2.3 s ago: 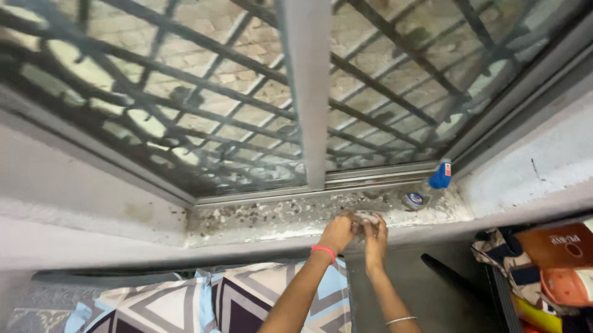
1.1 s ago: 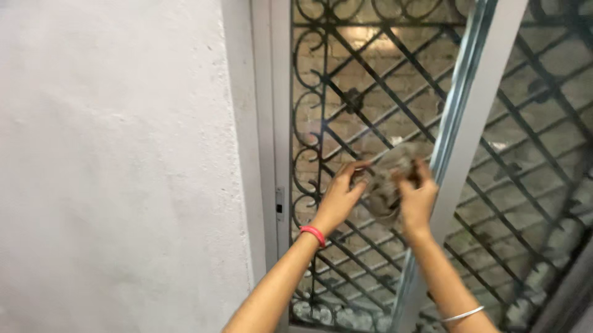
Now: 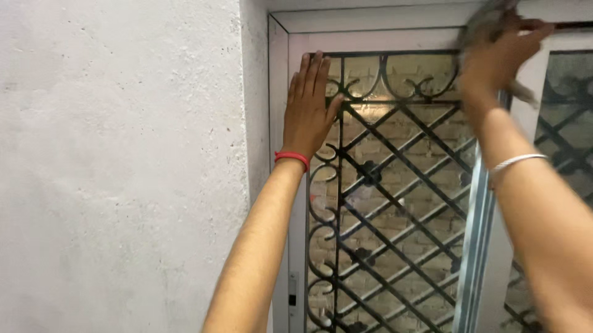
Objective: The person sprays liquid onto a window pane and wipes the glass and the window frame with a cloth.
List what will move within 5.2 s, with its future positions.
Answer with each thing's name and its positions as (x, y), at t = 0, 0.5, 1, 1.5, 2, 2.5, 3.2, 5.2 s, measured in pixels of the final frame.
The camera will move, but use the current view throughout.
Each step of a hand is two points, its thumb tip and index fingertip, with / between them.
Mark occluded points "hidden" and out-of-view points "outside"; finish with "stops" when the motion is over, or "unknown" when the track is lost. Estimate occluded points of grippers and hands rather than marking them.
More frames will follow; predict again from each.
grey-brown cleaning cloth: (484, 28) (361, 29) (392, 17) (433, 28) (355, 35) (516, 17) (388, 17) (305, 126)
left hand: (341, 94)/(325, 58) (319, 88)/(314, 44) (330, 68)/(330, 23) (327, 85)/(339, 40) (327, 82)/(330, 42) (396, 68)/(405, 32) (306, 110)/(305, 71) (282, 221)/(275, 178)
right hand: (497, 46)/(519, 15) (371, 48)/(365, 41) (383, 45)/(392, 27) (439, 61)/(438, 59) (336, 45)/(335, 19) (521, 34)/(521, 6) (379, 37)/(390, 6) (311, 127)/(299, 119)

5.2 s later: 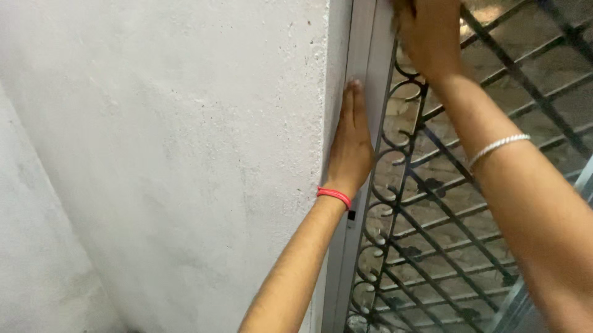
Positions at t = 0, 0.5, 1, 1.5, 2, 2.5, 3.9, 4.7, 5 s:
grey-brown cleaning cloth: (398, 17) (394, 170) (385, 150) (375, 129) (393, 200) (408, 133) outside outside outside
left hand: (354, 133)/(354, 82) (355, 178)/(356, 142) (347, 197)/(351, 157) (346, 215)/(351, 178) (351, 222)/(349, 188) (354, 236)/(349, 196) (440, 72)/(440, 23) (425, 71)/(428, 23) (421, 72)/(423, 24)
right hand: (405, 18)/(393, 6) (364, 182)/(357, 170) unknown

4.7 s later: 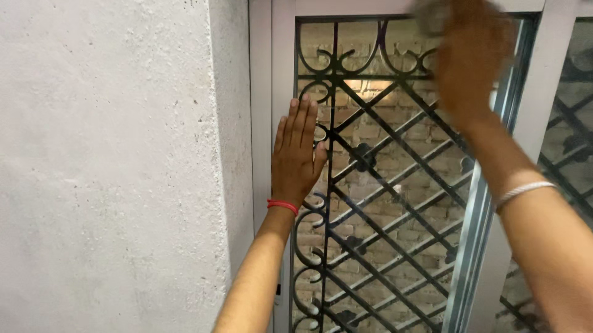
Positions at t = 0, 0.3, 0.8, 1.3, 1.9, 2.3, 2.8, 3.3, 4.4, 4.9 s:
grey-brown cleaning cloth: (445, 15) (451, 35) (345, 164) (430, 104) (367, 103) (367, 184) (358, 194) (369, 190) (352, 233) (434, 144)
left hand: (320, 141)/(313, 102) (315, 142)/(308, 102) (304, 153)/(295, 118) (321, 211)/(315, 180) (316, 214)/(308, 184) (319, 214)/(312, 184) (319, 214)/(313, 185) (318, 214)/(311, 185) (319, 303)/(314, 268) (395, 254)/(405, 221)
right hand: (426, 49)/(429, 20) (409, 62)/(421, 31) (306, 174)/(306, 144) (415, 124)/(413, 115) (356, 128)/(364, 113) (380, 197)/(376, 177) (342, 213)/(336, 187) (356, 199)/(347, 175) (354, 264)/(347, 240) (427, 161)/(424, 168)

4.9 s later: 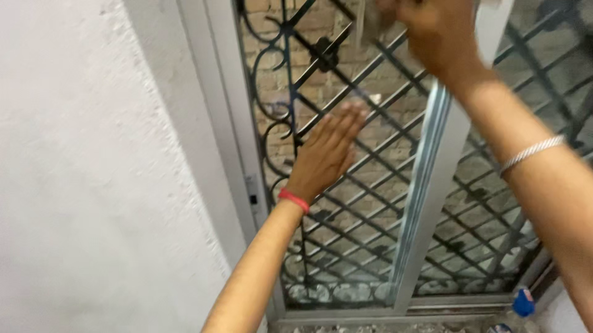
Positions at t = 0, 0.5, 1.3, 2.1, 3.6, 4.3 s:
grey-brown cleaning cloth: (389, 17) outside outside outside outside outside
left hand: (353, 147)/(360, 110) (400, 92)/(404, 53) (399, 95)/(413, 55) (403, 101)/(421, 62) (254, 45)/outside (242, 47)/outside
right hand: (382, 40)/(380, 49) (409, 9)/outside outside outside outside outside

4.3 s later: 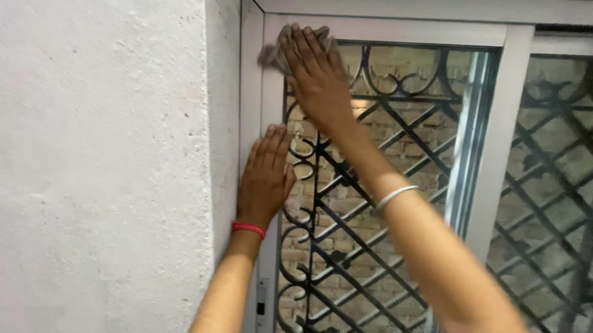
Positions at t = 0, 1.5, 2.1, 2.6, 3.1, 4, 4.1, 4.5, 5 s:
grey-brown cleaning cloth: (292, 48) (463, 128) (358, 177) (333, 240) (324, 261) (303, 309) (295, 326) (260, 222) outside
left hand: (289, 165)/(287, 130) (283, 194)/(282, 165) (282, 204)/(281, 178) (283, 203)/(283, 179) (281, 205)/(280, 180) (280, 305)/(277, 275) (275, 331)/(272, 298) outside outside
right hand: (289, 77)/(286, 40) (441, 148)/(460, 127) (371, 189)/(363, 186) (344, 248)/(335, 225) (336, 261)/(317, 243) outside/(287, 322) outside (257, 240)/(243, 227) outside

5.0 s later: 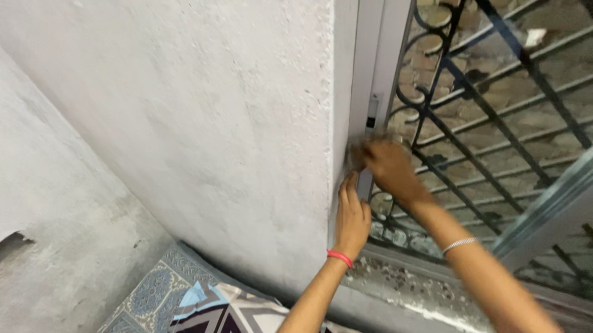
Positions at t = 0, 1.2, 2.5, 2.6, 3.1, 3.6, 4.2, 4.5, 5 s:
grey-brown cleaning cloth: (369, 148) (372, 159) (357, 212) (356, 209) (359, 198) (352, 234) (352, 232) (356, 222) (361, 235)
left hand: (362, 201)/(354, 172) (358, 243)/(348, 221) (355, 247)/(346, 229) (355, 252)/(345, 235) (356, 262)/(352, 249) (352, 270)/(347, 258) (351, 270)/(348, 259) (351, 281)/(350, 263) (350, 309)/(349, 288)
right hand: (366, 156)/(359, 146) (365, 170)/(365, 165) (354, 225)/(350, 215) (356, 218)/(352, 210) (351, 205)/(350, 196) (350, 230)/(350, 228) (350, 240)/(348, 230) (353, 228)/(351, 220) (356, 234)/(357, 231)

